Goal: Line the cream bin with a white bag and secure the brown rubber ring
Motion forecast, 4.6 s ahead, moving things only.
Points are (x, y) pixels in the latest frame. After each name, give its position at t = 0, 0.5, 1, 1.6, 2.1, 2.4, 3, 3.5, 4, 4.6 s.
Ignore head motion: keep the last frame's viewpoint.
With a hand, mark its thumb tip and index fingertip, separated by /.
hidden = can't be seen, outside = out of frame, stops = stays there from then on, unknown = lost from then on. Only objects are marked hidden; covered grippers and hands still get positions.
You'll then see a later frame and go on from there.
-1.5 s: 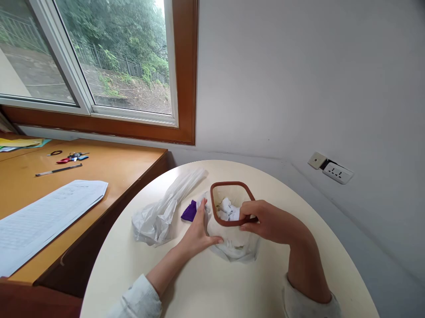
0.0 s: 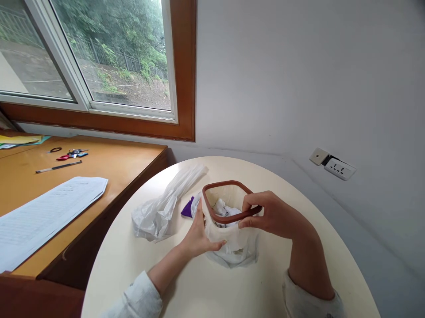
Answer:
brown rubber ring: (231, 201) (231, 194) (251, 168) (259, 159) (256, 163) (270, 177) (288, 237) (290, 245) (296, 251) (300, 253)
small cream bin: (231, 222) (232, 218) (233, 216) (228, 203) (227, 187) (225, 180) stops
white bag with paper trash: (231, 232) (231, 229) (231, 227) (227, 214) (225, 197) (222, 191) stops
right hand: (240, 221)/(253, 220) (238, 215)/(253, 217) (251, 188)/(254, 193) (260, 182)/(255, 181) (258, 186)/(254, 185) (271, 205)/(266, 202) (293, 260)/(285, 257) (308, 273)/(298, 270) (321, 280)/(306, 264) (238, 221)/(232, 204)

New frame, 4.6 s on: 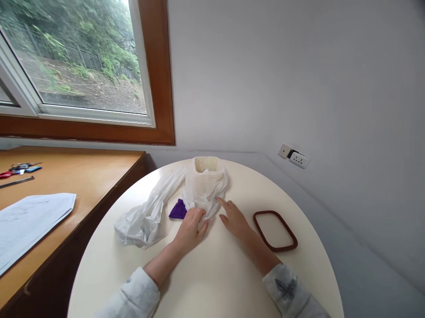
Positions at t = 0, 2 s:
small cream bin: (207, 178) (212, 186)
white bag with paper trash: (205, 189) (215, 196)
left hand: (206, 220)/(207, 218) (197, 195)/(198, 198)
right hand: (225, 214)/(218, 200) (226, 197)/(223, 196)

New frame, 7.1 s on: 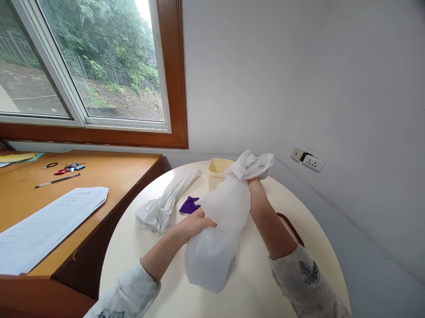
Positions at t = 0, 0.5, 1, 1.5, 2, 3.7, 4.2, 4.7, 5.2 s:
white bag with paper trash: (219, 230) (212, 250) (210, 256) (208, 244) (196, 255) (218, 224) (201, 243) (217, 233) (218, 230)
left hand: (218, 227)/(224, 215) (222, 224)/(212, 225) unknown
right hand: (240, 165)/(234, 173) (234, 180)/(235, 173) (237, 182)/(239, 179) (268, 182)/(279, 178) (208, 244)/(196, 202) (193, 239)/(192, 217) (213, 225)/(210, 223) (227, 211)/(228, 209) (216, 208)/(214, 206)

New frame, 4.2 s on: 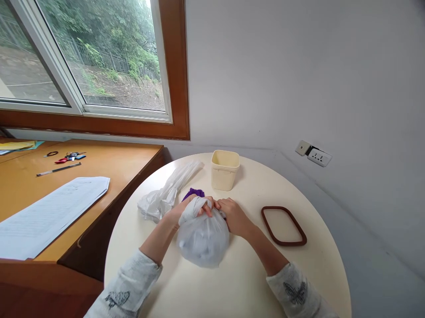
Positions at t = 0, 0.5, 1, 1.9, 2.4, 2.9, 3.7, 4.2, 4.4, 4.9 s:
white bag with paper trash: (204, 235) (220, 225) (222, 223) (221, 230) (218, 241) (212, 248) (212, 226) (212, 227) (214, 227) (218, 226)
left hand: (204, 212)/(208, 218) (219, 203)/(222, 202) (217, 206)/(218, 209) (220, 208)/(221, 210) (222, 217)/(220, 219) (214, 224)/(214, 220) (209, 196)/(209, 203) (205, 190)/(210, 196) (205, 189)/(211, 194) (222, 211)/(223, 199)
right hand: (216, 217)/(212, 215) (230, 204)/(231, 201) (220, 200)/(217, 199) (217, 207)/(212, 205) (218, 215)/(208, 214) (216, 214)/(211, 213) (220, 214)/(219, 211) (210, 201)/(208, 199) (207, 204)/(206, 196) (215, 196)/(212, 191)

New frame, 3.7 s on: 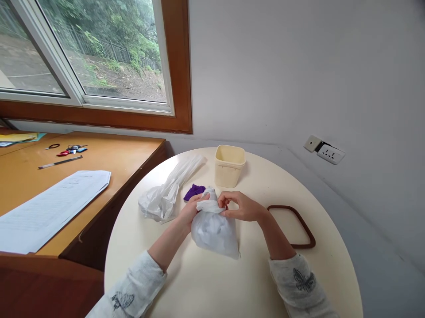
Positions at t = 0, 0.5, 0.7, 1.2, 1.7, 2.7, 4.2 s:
white bag with paper trash: (215, 228) (215, 228) (217, 228) (223, 227) (223, 227) (229, 231) (255, 200)
left hand: (212, 195)/(212, 202) (208, 189)/(213, 194) (208, 187)/(214, 192) (226, 212)/(227, 198) (219, 201)/(225, 207) (226, 211)/(226, 215) (214, 201)/(212, 204)
right hand: (224, 215)/(223, 211) (213, 201)/(211, 197) (210, 203)/(209, 194) (219, 194)/(216, 189) (219, 188)/(222, 190) (238, 177)/(241, 175) (250, 191)/(249, 193)

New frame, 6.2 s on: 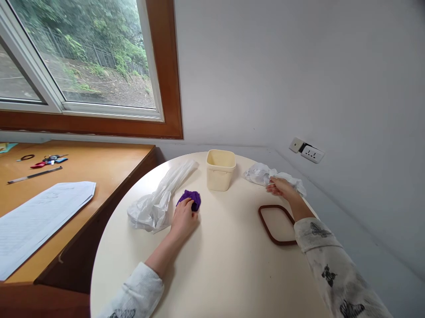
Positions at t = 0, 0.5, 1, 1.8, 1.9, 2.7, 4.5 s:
small cream bin: (220, 170) (220, 170) (220, 170) (220, 170) (220, 170) (219, 180) (222, 206)
purple cloth: (190, 199) (191, 199) (208, 213) (232, 174) (239, 158) (210, 183) hidden
left hand: (194, 213)/(197, 202) (191, 208)/(195, 207) (202, 205)/(204, 205) (199, 202)/(198, 204) (199, 203)/(198, 205) (208, 211)/(188, 184) (215, 224)/(204, 224)
right hand: (270, 178)/(269, 182) (264, 187)/(264, 192) (226, 212)/(222, 188) (234, 170)/(234, 169) (239, 156)/(240, 156) (226, 198)/(222, 202) (215, 218)/(213, 213)

